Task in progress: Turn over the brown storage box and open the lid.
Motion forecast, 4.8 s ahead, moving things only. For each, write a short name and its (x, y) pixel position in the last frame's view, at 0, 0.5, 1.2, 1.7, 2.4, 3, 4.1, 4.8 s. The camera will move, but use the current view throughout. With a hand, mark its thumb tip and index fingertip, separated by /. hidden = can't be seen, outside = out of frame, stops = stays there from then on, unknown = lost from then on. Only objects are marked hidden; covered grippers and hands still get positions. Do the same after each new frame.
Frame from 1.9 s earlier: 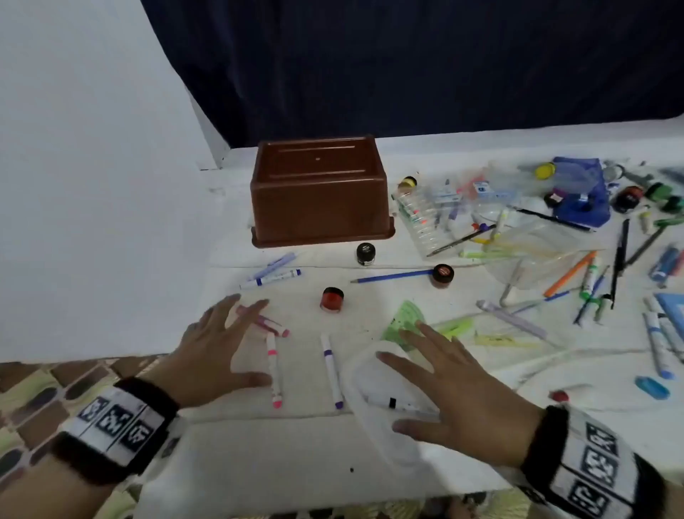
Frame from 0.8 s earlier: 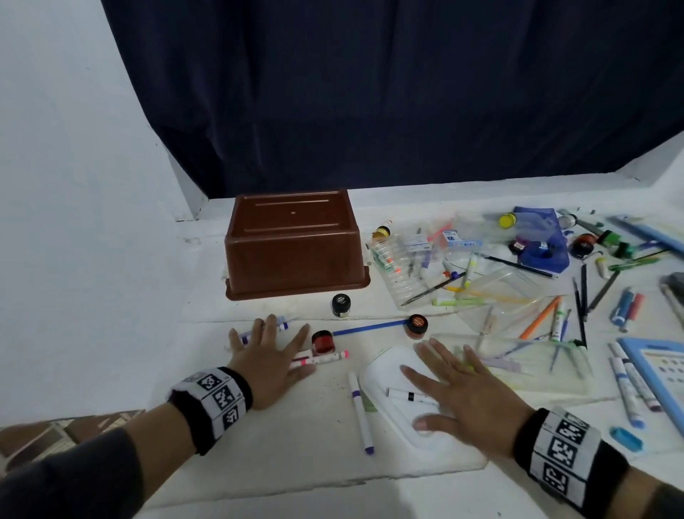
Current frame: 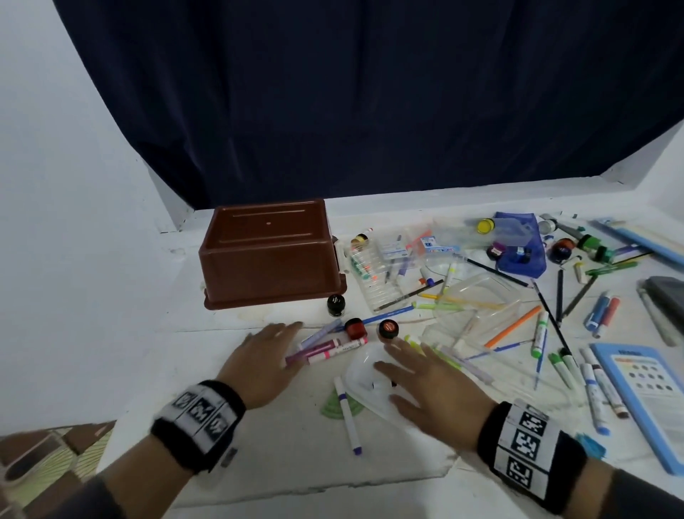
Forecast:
white container lid: (376, 380) (371, 368) (388, 384) (381, 376) (413, 352) (441, 353) stops
red paint bottle: (355, 329) (355, 329) (355, 329) (355, 329) (378, 318) (384, 310) stops
orange paint bottle: (388, 331) (388, 331) (388, 331) (388, 331) (403, 315) (407, 303) stops
black paint bottle: (336, 305) (336, 305) (336, 305) (343, 298) (373, 286) (381, 278) stops
magenta marker: (313, 351) (324, 351) (340, 357) (346, 355) (370, 338) (377, 325) stops
white marker with purple band: (347, 415) (347, 397) (350, 443) (343, 436) (367, 456) (367, 456) hidden hidden
white marker with blue band: hidden hidden (327, 378) (340, 365) (368, 350) (375, 334) stops
white marker with black band: (426, 375) (458, 363) stops
green protractor: (340, 406) (336, 403) (386, 364) stops
left hand: (306, 353)/(300, 322) (298, 380)/(315, 360) (335, 402)/(341, 315) (349, 388)/(348, 306) (377, 364)/(376, 294) (368, 361)/(373, 301) (240, 266)/(237, 255) (229, 228)/(215, 206)
right hand: (394, 398)/(376, 366) (373, 440)/(369, 427) (384, 467)/(408, 363) (357, 452)/(391, 387) (398, 372)/(429, 344) (394, 454)/(389, 432) (345, 238)/(351, 225) (300, 224)/(313, 215)

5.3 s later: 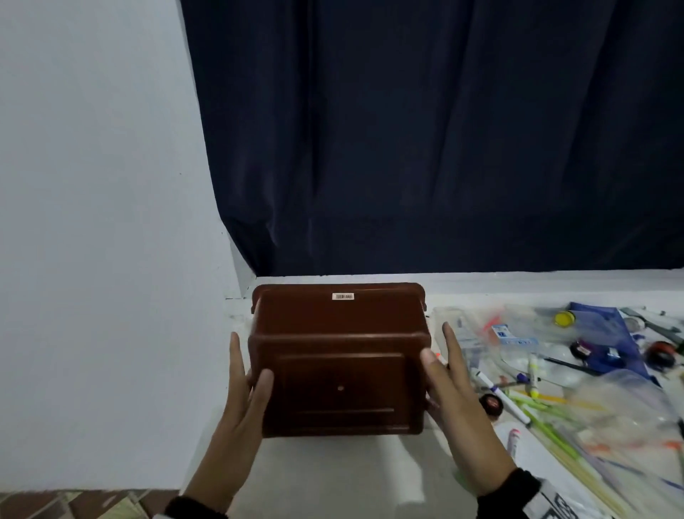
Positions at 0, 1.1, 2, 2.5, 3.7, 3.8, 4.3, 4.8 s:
brown storage box: (340, 358) (348, 510) (353, 502) stops
left hand: (262, 363)/(224, 331) outside outside outside outside outside outside outside
right hand: (424, 354)/(452, 315) outside/(472, 489) outside outside outside outside outside outside

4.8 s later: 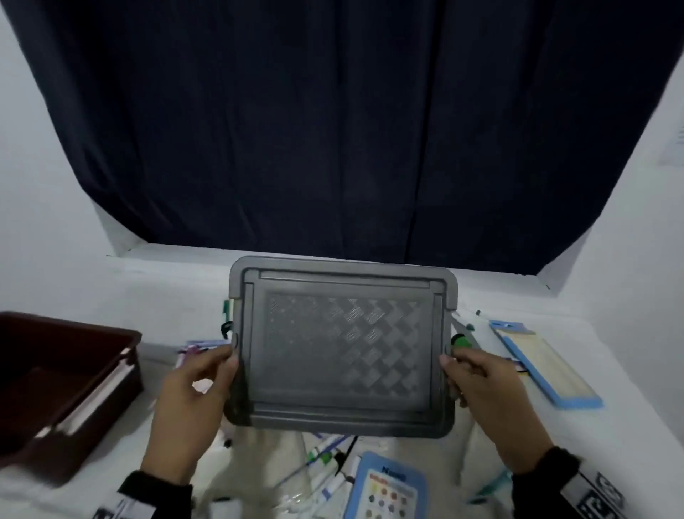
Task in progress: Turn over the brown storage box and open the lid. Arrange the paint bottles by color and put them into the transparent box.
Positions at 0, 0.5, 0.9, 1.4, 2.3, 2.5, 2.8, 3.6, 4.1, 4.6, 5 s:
gray storage box lid: (341, 346) (149, 303) (72, 258) (75, 266) (65, 312) (76, 315) stops
small transparent tub: (322, 373) (322, 373) (322, 373) (322, 373) (322, 373) (322, 373) (322, 373) (322, 373) (307, 373) (310, 358) (300, 348)
left hand: (235, 357)/(244, 351) outside/(57, 266) outside outside outside outside outside (217, 410)/(228, 402) (252, 422)/(281, 404) (253, 400)/(277, 393) (217, 403)/(226, 374)
right hand: (441, 358)/(447, 380) (273, 289)/(258, 281) (156, 245)/(178, 228) (142, 259)/(145, 263) (79, 315)/(97, 310) (56, 323)/(86, 292) (74, 351)/(78, 356) (312, 395)/(314, 373) (307, 403)/(309, 349) (302, 383)/(319, 325) (281, 349)/(316, 310)

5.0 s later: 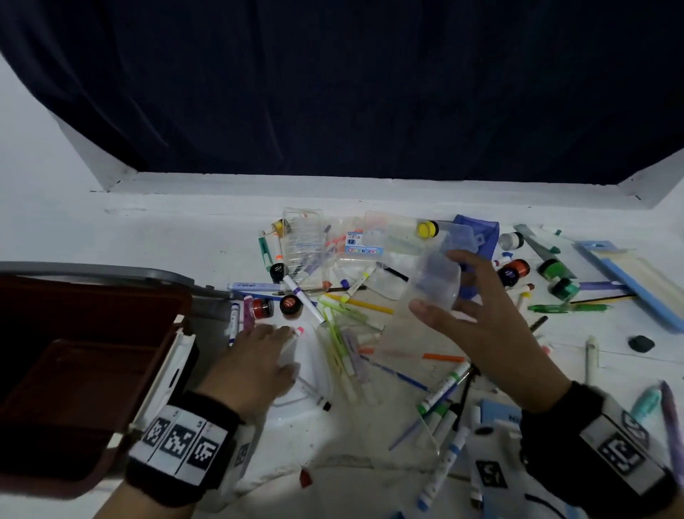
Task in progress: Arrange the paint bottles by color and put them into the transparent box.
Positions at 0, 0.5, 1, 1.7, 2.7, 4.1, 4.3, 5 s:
white container lid: (297, 380) (289, 379) (308, 315) (342, 419) outside (267, 460) stops
small transparent tub: (427, 300) (413, 376) (437, 421) (470, 418) (268, 469) (274, 458) (267, 446) (267, 446)
white marker with pink cap: (286, 345) (286, 345) (313, 289) hidden (311, 367) stops
left hand: (300, 363)/(296, 327) (307, 365)/(279, 336) (324, 318)/(298, 264) (290, 469)/(288, 439) outside (201, 476)/(208, 419) (202, 506)/(217, 434) (439, 487)/(435, 430)
right hand: (419, 308)/(444, 249) (412, 396)/(427, 319) (447, 447)/(470, 327) (549, 455)/(506, 389) (293, 508)/(312, 451) outside/(323, 416) outside/(342, 426) (533, 496)/(513, 490)

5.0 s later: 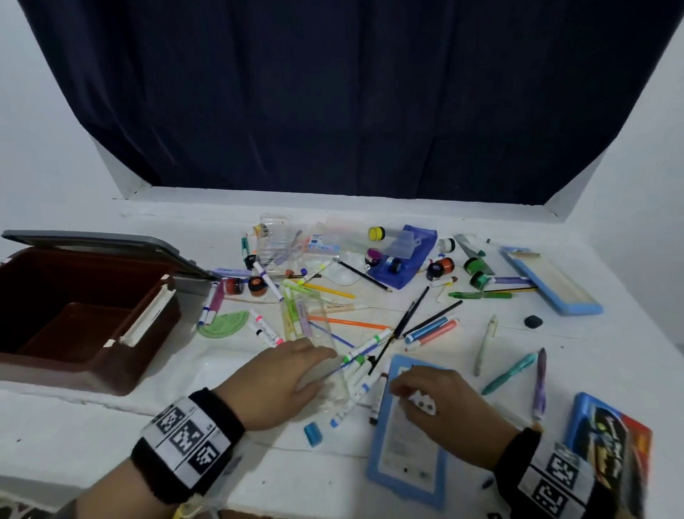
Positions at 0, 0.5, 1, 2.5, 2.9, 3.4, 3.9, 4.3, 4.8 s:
long transparent box: (374, 240) (374, 240) (371, 235) (421, 259) (377, 321) (379, 362) (384, 378) (391, 374) (326, 327)
long transparent lid: (315, 342) (315, 342) (310, 340) (351, 303) (380, 341) (380, 375) (387, 388) (394, 385) (334, 343)
left hand: (326, 380)/(338, 354) (340, 312)/(345, 301) (294, 307)/(329, 303) (330, 288)/(339, 277) (353, 343)/(356, 333) (339, 385)/(321, 343) (346, 413)/(349, 345) (352, 407)/(355, 353) (312, 387)/(282, 321)
right hand: (401, 399)/(387, 394) (428, 294)/(425, 291) (391, 245)/(398, 231) (453, 269)/(437, 281) (438, 348)/(424, 315) (432, 400)/(417, 348) (428, 400)/(413, 337) (426, 405)/(411, 337) (430, 441)/(397, 412)

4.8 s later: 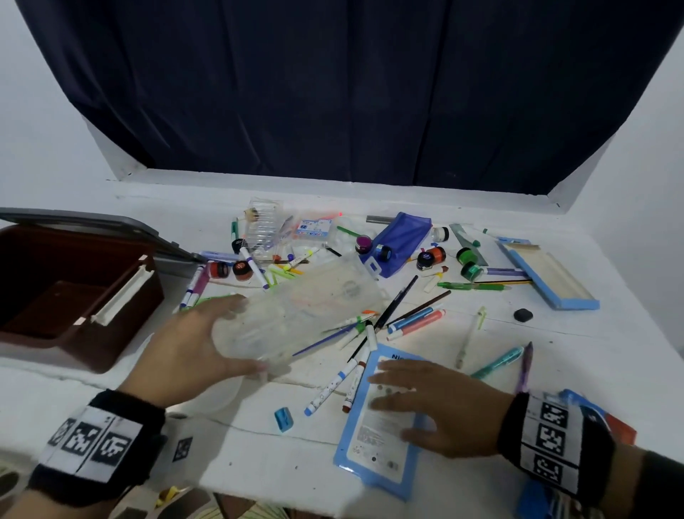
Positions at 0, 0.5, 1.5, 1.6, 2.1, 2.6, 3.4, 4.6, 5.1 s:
long transparent box: (299, 312) (276, 310) (329, 369) (334, 386) (325, 436) (328, 395) (333, 349) (373, 359) (373, 359)
long transparent lid: (303, 330) (278, 327) (324, 380) (328, 399) (321, 452) (326, 405) (329, 356) hidden hidden
blue color pencil package: (383, 419) (344, 415) (352, 317) stops
left hand: (274, 373)/(253, 306) (242, 370)/(226, 305) (272, 422)/(278, 342) (278, 443)/(285, 357) (270, 494)/(285, 397) (263, 447)/(282, 376) (270, 344)/(277, 306) (355, 312)/(352, 287) (378, 268)/(375, 259)
right hand: (398, 432)/(367, 402) (350, 449)/(318, 413) (396, 303)/(380, 314) (381, 344)/(370, 345) (364, 477)/(352, 385) (359, 422)/(359, 352) (371, 373)/(369, 312) (424, 320)/(424, 287) (470, 262)/(467, 254)

